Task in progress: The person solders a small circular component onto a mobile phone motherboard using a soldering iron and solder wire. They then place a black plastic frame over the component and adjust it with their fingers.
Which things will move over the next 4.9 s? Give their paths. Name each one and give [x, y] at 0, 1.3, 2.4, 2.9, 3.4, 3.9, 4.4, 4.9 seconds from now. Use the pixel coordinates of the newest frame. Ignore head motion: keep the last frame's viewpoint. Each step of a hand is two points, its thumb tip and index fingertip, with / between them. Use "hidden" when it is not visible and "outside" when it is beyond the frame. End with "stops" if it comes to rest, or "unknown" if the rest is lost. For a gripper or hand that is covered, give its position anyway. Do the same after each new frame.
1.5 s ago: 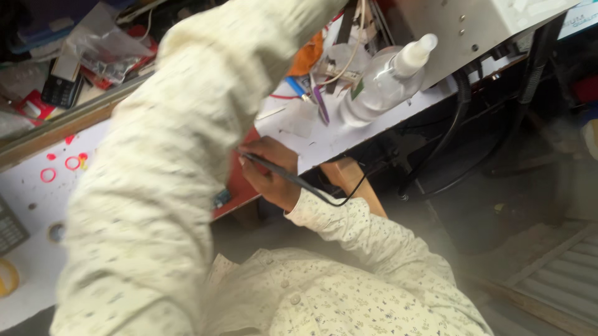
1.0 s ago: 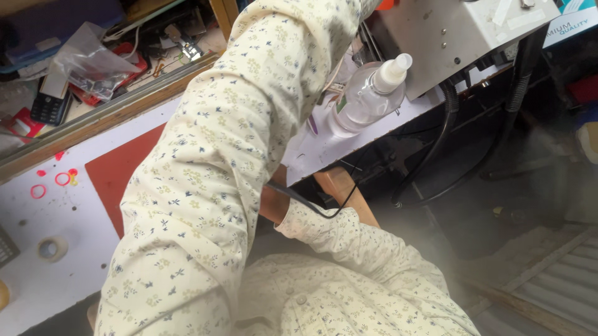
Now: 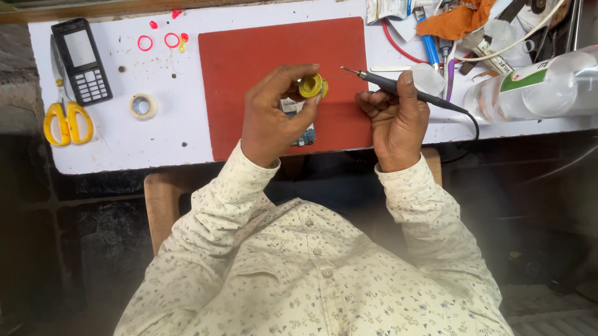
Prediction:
yellow solder wire spool: [312, 86] [304, 82] stops
left hand: [315, 96]/[315, 68] [311, 91]/[308, 69] [311, 90]/[308, 69] [310, 92]/[309, 69] [308, 89]/[302, 69] [310, 93]/[307, 70] stops

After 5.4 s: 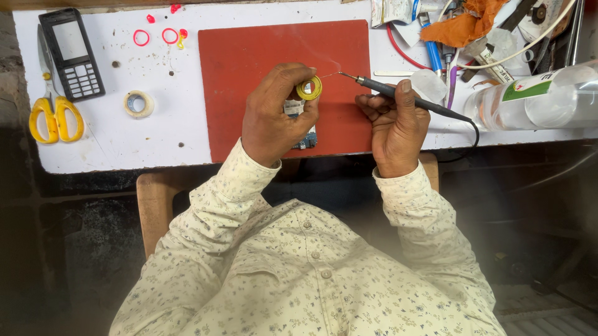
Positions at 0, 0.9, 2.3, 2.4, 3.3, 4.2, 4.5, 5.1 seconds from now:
dark gray soldering iron: [406, 97] [405, 102] [396, 112] [396, 112] [393, 115] [379, 121] stops
yellow solder wire spool: [309, 88] [148, 70] [144, 80] stops
left hand: [315, 96]/[312, 73] [164, 80]/[145, 63] [297, 99]/[292, 88] [297, 99]/[292, 88] [298, 102]/[298, 86] stops
right hand: [407, 85]/[388, 97] [398, 90]/[385, 91] [381, 102]/[379, 98] [380, 102]/[379, 98] [377, 104]/[377, 99] [360, 113]/[363, 102] stops

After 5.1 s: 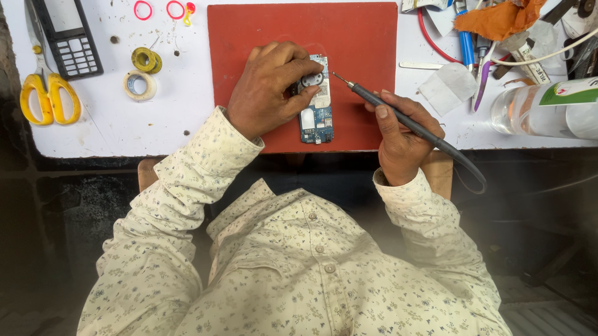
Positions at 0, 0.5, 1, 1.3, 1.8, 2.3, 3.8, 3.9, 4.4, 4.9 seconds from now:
right hand: [379, 106]/[384, 94] [379, 106]/[383, 94] [383, 102]/[386, 92] [379, 103]/[383, 92] [373, 103]/[376, 93] [369, 103]/[374, 92] stops

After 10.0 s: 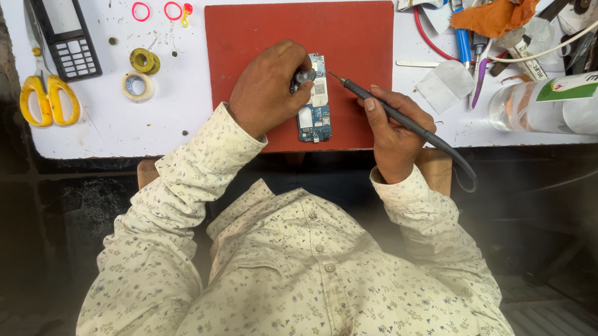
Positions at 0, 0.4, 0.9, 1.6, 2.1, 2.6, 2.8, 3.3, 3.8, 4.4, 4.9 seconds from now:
dark gray soldering iron: [394, 113] [391, 116] [388, 116] [393, 114] [389, 115] [388, 116] [388, 115] [393, 114] [392, 114] [396, 112] [374, 130]
small round silver speaker component: [306, 76] [305, 76] [305, 76] [302, 74] [303, 76] [303, 76] [302, 76] [305, 76] [305, 77] [304, 75] [319, 131]
left hand: [307, 84]/[302, 71] [308, 85]/[302, 72] [308, 83]/[301, 73] [307, 85]/[296, 72] [308, 85]/[299, 73] [305, 84]/[296, 73] [305, 85]/[295, 74] [307, 84]/[301, 71] [308, 84]/[301, 72] [307, 87]/[300, 73] [322, 142]/[321, 125]
right hand: [370, 99]/[372, 89] [366, 100]/[369, 90] [363, 100]/[367, 90] [368, 100]/[371, 90] [363, 100]/[368, 89] [361, 99]/[365, 89] [362, 99]/[366, 89] [368, 99]/[372, 88] [366, 100]/[371, 89] [374, 98]/[377, 86] [347, 135]/[355, 113]

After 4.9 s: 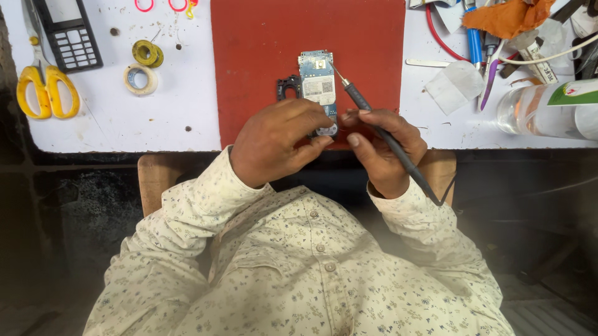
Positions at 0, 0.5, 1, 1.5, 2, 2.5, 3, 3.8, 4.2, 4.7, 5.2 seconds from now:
dark gray soldering iron: [381, 131] [383, 131] [392, 122] [401, 116] [399, 116] [398, 116] [400, 114] [383, 105] [407, 98] [403, 103] [399, 111]
small round silver speaker component: [326, 130] [332, 131] [320, 117] [314, 74] [314, 76] [313, 69] [316, 73] [328, 94] [314, 71] stops
left hand: [328, 142]/[328, 125] [332, 145]/[334, 127] [322, 127]/[319, 111] [315, 80]/[313, 69] [315, 79]/[318, 70] [313, 71]/[315, 66] [320, 79]/[321, 67] [328, 94]/[324, 85] [313, 71]/[307, 67] stops
right hand: [354, 134]/[363, 113] [355, 130]/[363, 113] [366, 117]/[372, 105] [379, 105]/[384, 92] [377, 105]/[382, 93] [376, 105]/[380, 93] [379, 104]/[383, 92] [348, 96]/[365, 80] [384, 83]/[387, 70] [380, 90]/[385, 76] [375, 94]/[381, 85]

